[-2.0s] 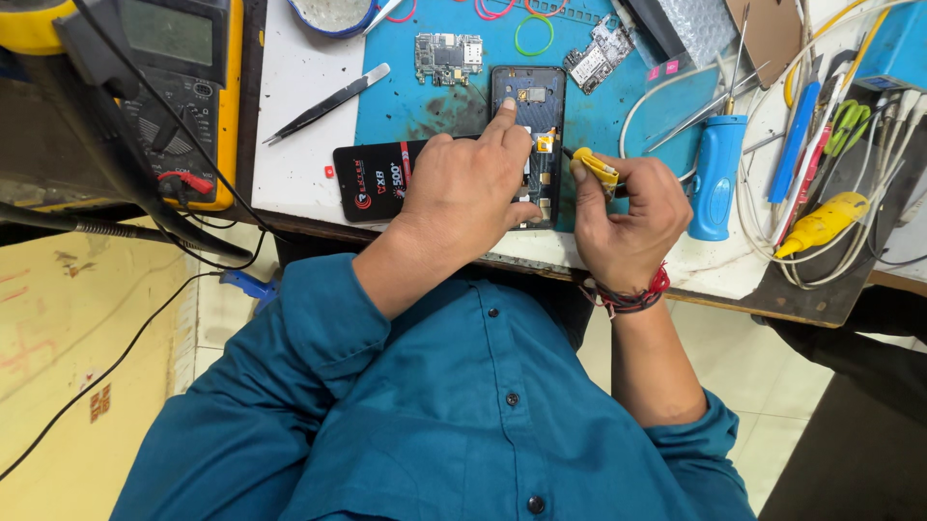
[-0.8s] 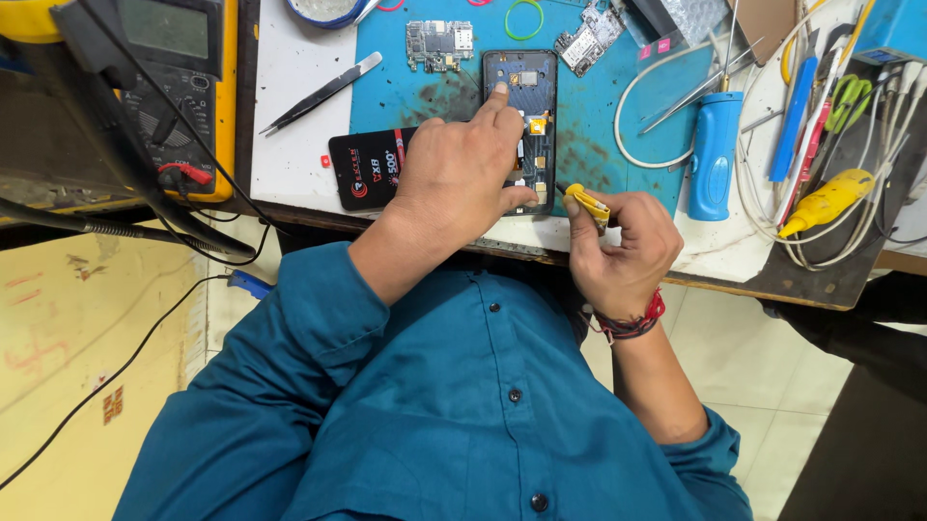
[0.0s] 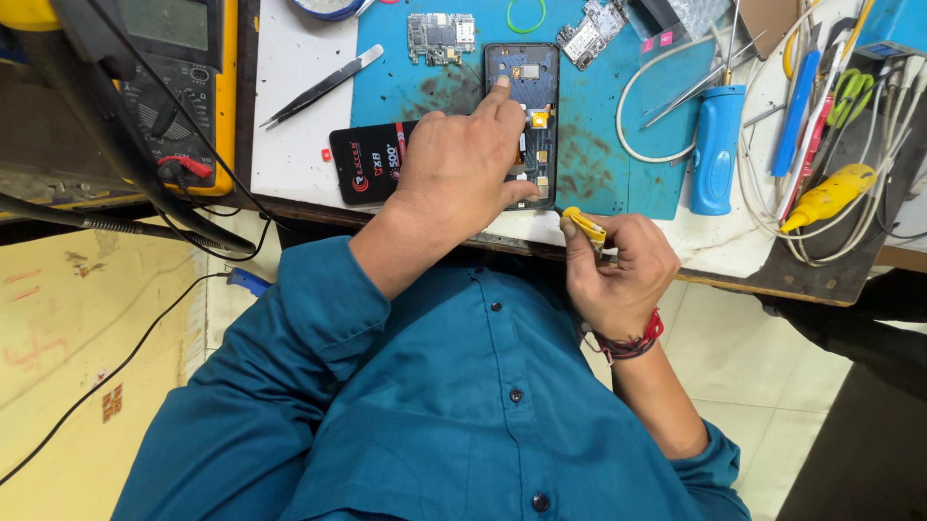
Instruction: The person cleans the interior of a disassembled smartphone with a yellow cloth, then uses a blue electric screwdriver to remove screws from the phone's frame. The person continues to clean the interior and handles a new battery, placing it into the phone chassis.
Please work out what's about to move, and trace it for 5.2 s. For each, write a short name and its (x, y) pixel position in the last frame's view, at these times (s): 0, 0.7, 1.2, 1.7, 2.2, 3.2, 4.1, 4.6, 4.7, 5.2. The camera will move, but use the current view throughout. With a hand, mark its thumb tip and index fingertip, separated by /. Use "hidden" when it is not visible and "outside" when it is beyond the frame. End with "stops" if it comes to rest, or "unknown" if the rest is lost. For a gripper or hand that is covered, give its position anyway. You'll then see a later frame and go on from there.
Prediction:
yellow glue tube: (584, 227) (539, 210) (534, 209) (532, 211) (540, 205) (647, 167) (637, 201) (592, 241) (593, 246) (583, 251)
black replacement phone screen with red label: (406, 161) (406, 161) (406, 161) (406, 161) (406, 161) (406, 161) (432, 160) (602, 23) outside outside
left hand: (529, 199)/(498, 124) (506, 181)/(499, 116) (503, 183)/(500, 118) (503, 184)/(500, 120) (507, 184)/(504, 117) (519, 110)/(486, 80) (393, 197)/(369, 126) outside outside outside
right hand: (569, 219)/(589, 223) (529, 216)/(534, 202) (525, 217)/(532, 202) (523, 217)/(530, 201) (536, 217)/(539, 199) (626, 169)/(636, 159) (629, 205)/(636, 193) (586, 244)/(590, 230) (584, 251)/(588, 236) (570, 256)/(577, 241)

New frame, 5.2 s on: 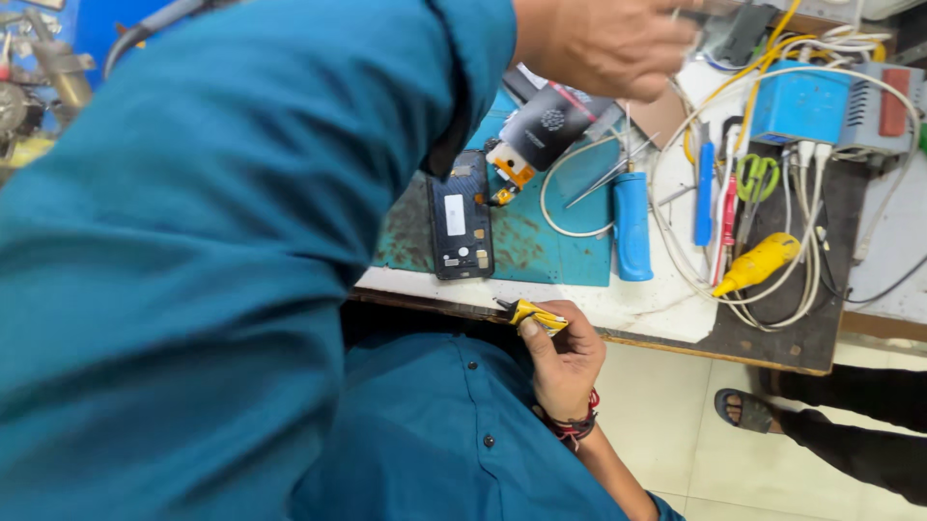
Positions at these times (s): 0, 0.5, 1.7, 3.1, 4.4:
yellow glue tube: (539, 317) (487, 192) (472, 189) (479, 271) (472, 169)
left hand: (622, 80)/(646, 80) (463, 267)/(425, 201) (487, 303)/(449, 203) (480, 292)/(446, 195) (487, 295)/(446, 199)
right hand: (527, 322)/(533, 307) (477, 196)/(488, 180) (459, 189)/(466, 181) (475, 276)/(478, 264) (465, 172)/(469, 160)

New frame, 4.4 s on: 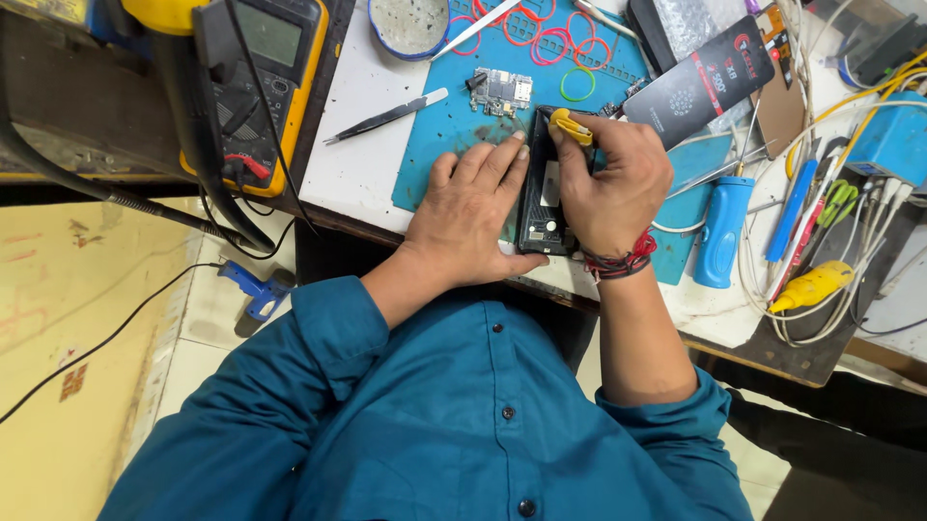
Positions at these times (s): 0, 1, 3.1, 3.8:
yellow glue tube: (571, 129) (561, 173) (664, 278) (667, 179)
black replacement phone screen with red label: (698, 85) (698, 85) hidden (525, 79)
right hand: (559, 130)/(572, 118) (563, 181)/(565, 169) (652, 274)/(665, 262) (651, 178)/(670, 170)

